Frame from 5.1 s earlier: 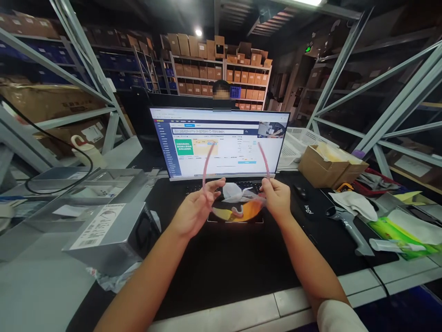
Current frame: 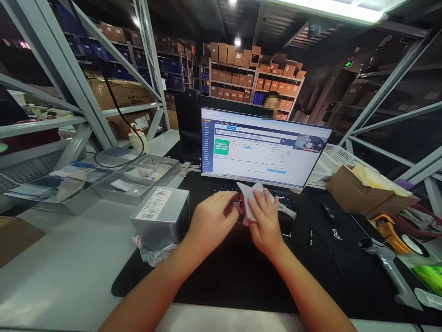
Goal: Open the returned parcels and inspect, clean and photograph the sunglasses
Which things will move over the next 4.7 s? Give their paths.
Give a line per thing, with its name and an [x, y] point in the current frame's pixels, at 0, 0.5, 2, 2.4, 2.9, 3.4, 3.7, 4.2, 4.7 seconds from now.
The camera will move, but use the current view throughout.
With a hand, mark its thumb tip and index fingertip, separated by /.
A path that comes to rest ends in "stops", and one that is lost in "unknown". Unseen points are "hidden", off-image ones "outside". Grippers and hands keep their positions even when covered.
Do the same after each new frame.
pink sunglasses with mirrored lens: [240, 203] [236, 207] [249, 204] [254, 204] [254, 210] [251, 217] [244, 209] [243, 209] [240, 204]
white cleaning wipe: [253, 198] [250, 200] [268, 241] [257, 210] [271, 206] [264, 213] [255, 218] [250, 205] [249, 201]
left hand: [232, 206]/[238, 195] [235, 207]/[239, 208] [235, 206]/[241, 195] [241, 213]/[247, 201] [240, 211]/[246, 199] [244, 217]/[252, 211] [239, 212]/[248, 201] [233, 206]/[240, 195] [231, 204]/[237, 193]
right hand: [252, 216]/[248, 199] [253, 220]/[247, 205] [260, 227]/[263, 230] [255, 213]/[259, 225] [272, 198]/[277, 211] [275, 197]/[277, 197] [269, 206]/[263, 199] [256, 215]/[252, 197] [253, 213]/[249, 197]

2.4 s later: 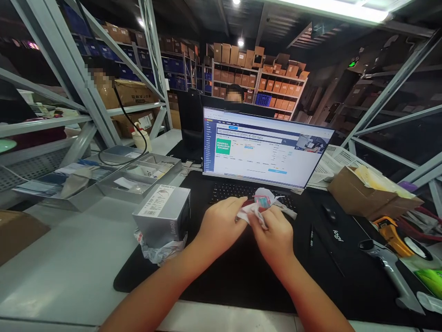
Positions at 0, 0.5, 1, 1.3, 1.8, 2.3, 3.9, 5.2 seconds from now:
pink sunglasses with mirrored lens: [254, 203] [254, 208] [250, 216] [244, 207] [243, 207] [241, 203] [243, 207] [241, 211]
white cleaning wipe: [257, 208] [271, 205] [264, 211] [255, 217] [251, 204] [249, 200] hidden [256, 232]
left hand: [241, 211]/[247, 200] [240, 210]/[246, 198] [244, 216]/[252, 209] [240, 210]/[248, 200] [234, 204]/[240, 194] [231, 202]/[237, 191] [246, 210]/[241, 199] [247, 213]/[243, 197]
right hand: [255, 212]/[259, 224] [273, 198]/[278, 210] [275, 196]/[278, 196] [269, 205]/[263, 198] [256, 214]/[252, 195] [253, 212]/[249, 196] unknown

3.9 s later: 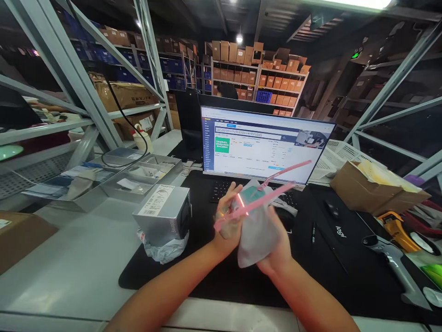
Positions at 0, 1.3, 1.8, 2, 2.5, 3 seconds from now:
white cleaning wipe: hidden [254, 229] [244, 234] [253, 228] [268, 218] [264, 218]

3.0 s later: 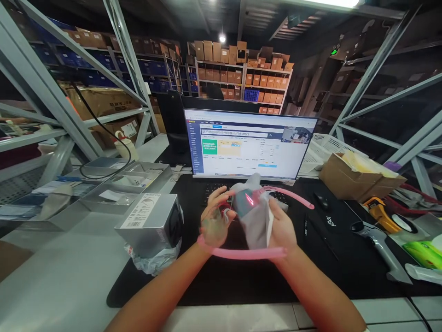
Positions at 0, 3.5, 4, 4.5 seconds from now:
white cleaning wipe: [256, 217] [385, 234] stops
white tissue: hidden hidden [392, 193] [298, 208]

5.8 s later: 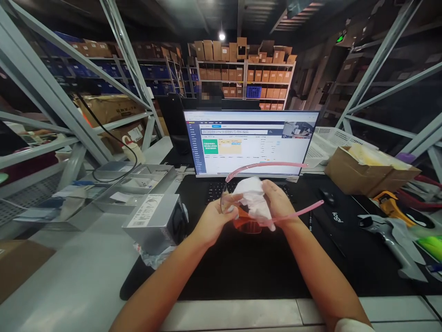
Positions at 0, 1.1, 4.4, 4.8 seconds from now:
pink sunglasses with mirrored lens: [243, 214] [230, 201] [218, 200] [219, 198]
white tissue: [254, 198] [272, 204] [313, 210] [239, 196]
left hand: [241, 207]/[242, 196] [233, 201]/[228, 186] [224, 201]/[217, 192] [227, 200]/[222, 192]
right hand: [262, 184]/[256, 189] [257, 215]/[259, 208] [275, 209]/[266, 229] [233, 216]/[223, 207]

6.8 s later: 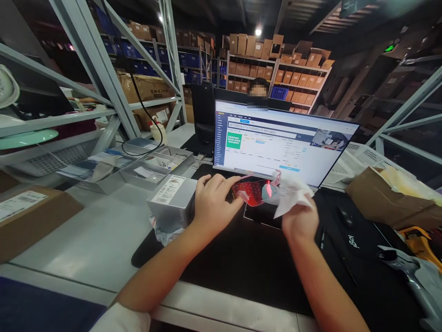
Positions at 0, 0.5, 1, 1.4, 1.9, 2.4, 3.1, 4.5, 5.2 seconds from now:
pink sunglasses with mirrored lens: [253, 192] [263, 208] [261, 205] [263, 200] [232, 182] [262, 233] [258, 246] [241, 196] [251, 198]
white tissue: [291, 194] [256, 213] [260, 211] [268, 212] [364, 211] [322, 217] [274, 223] hidden [257, 199]
left hand: [236, 190]/[239, 181] [248, 206]/[250, 201] [241, 202]/[245, 197] [240, 197]/[243, 193] [234, 176]/[233, 172] [262, 218]/[277, 228] [261, 233]/[274, 247] [246, 196]/[245, 182] [260, 206]/[256, 194]
right hand: [305, 192]/[297, 186] [265, 211]/[253, 208] [284, 204]/[266, 196] [287, 199]/[276, 190] [362, 207]/[348, 193] unknown

